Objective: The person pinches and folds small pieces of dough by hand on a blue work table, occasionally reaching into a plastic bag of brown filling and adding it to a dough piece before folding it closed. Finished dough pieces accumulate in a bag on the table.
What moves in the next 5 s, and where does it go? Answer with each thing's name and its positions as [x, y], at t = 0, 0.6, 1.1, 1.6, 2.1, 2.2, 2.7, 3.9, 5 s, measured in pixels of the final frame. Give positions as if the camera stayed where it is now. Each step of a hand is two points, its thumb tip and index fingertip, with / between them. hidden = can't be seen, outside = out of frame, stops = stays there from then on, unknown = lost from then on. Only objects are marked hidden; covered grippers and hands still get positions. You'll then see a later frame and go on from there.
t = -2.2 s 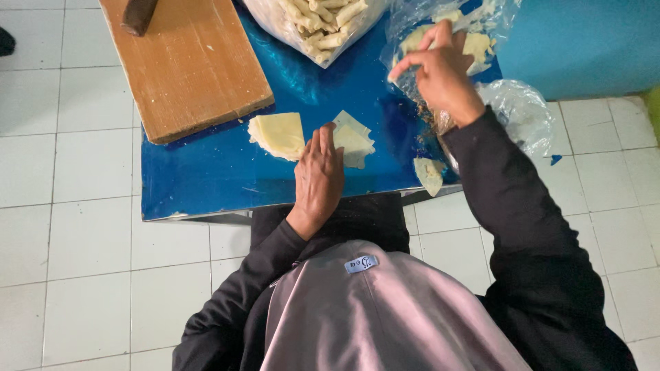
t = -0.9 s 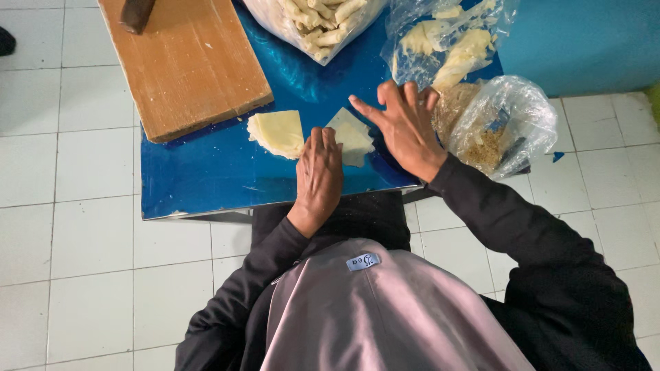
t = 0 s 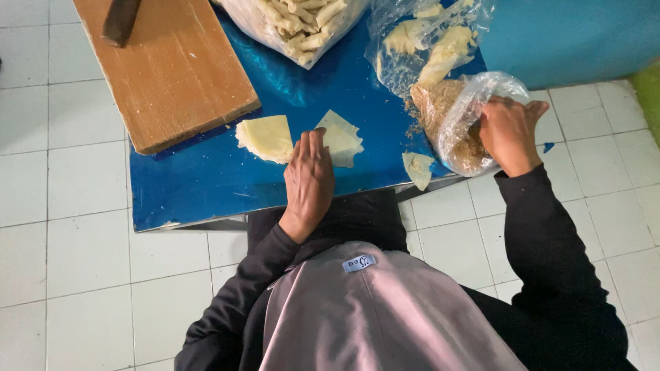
thin pale dough wrapper: [341, 138] [341, 138] [341, 138] [341, 140] [341, 142] [340, 141] [338, 141] [335, 143] [327, 128]
left hand: [322, 149]/[322, 132] [319, 151]/[314, 126] [327, 149]/[323, 123] [334, 164]/[331, 130] [337, 166]/[332, 135] [338, 167]/[334, 137] [342, 175]/[336, 149] [331, 147]/[330, 141] [321, 168]/[325, 148]
right hand: [491, 116]/[480, 114] [484, 113]/[487, 110] [342, 148]/[337, 144] [373, 177]/[357, 162] [365, 149]/[367, 141] [362, 150]/[361, 143] [355, 150]/[352, 146] [338, 145]/[339, 142] [353, 138]/[331, 120]

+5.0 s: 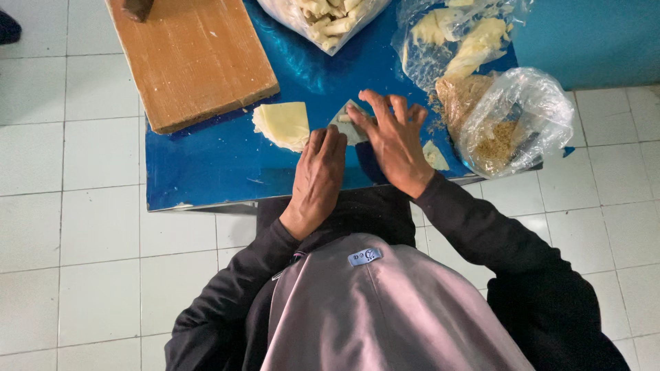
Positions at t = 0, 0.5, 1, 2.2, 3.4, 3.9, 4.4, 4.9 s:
left hand: [335, 158]/[341, 138] [334, 161]/[340, 140] [334, 135]/[327, 121] [335, 131]/[338, 109] [345, 147]/[344, 112] [345, 148]/[349, 116] [354, 151]/[362, 114] [353, 153]/[352, 116]
right hand: [370, 130]/[349, 110] [357, 121]/[348, 93] outside/[438, 2] [500, 125]/[502, 128] [389, 136]/[366, 123] [373, 121]/[378, 116] [369, 119]/[376, 113] [377, 136]/[363, 119]

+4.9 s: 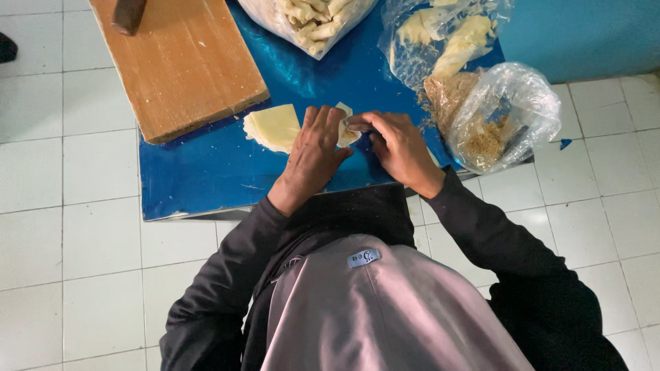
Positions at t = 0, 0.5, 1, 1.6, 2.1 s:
thin pale dough wrapper: [348, 128] [344, 123] [343, 123] [342, 120] [343, 115]
left hand: [347, 155]/[344, 118] [341, 141]/[340, 133] [337, 133]/[338, 125] [338, 128]/[341, 115] [329, 120]/[333, 110]
right hand: [370, 136]/[355, 120] [355, 123]/[358, 121] [349, 131]/[348, 124] [349, 118]/[350, 116] [348, 119]/[349, 114]

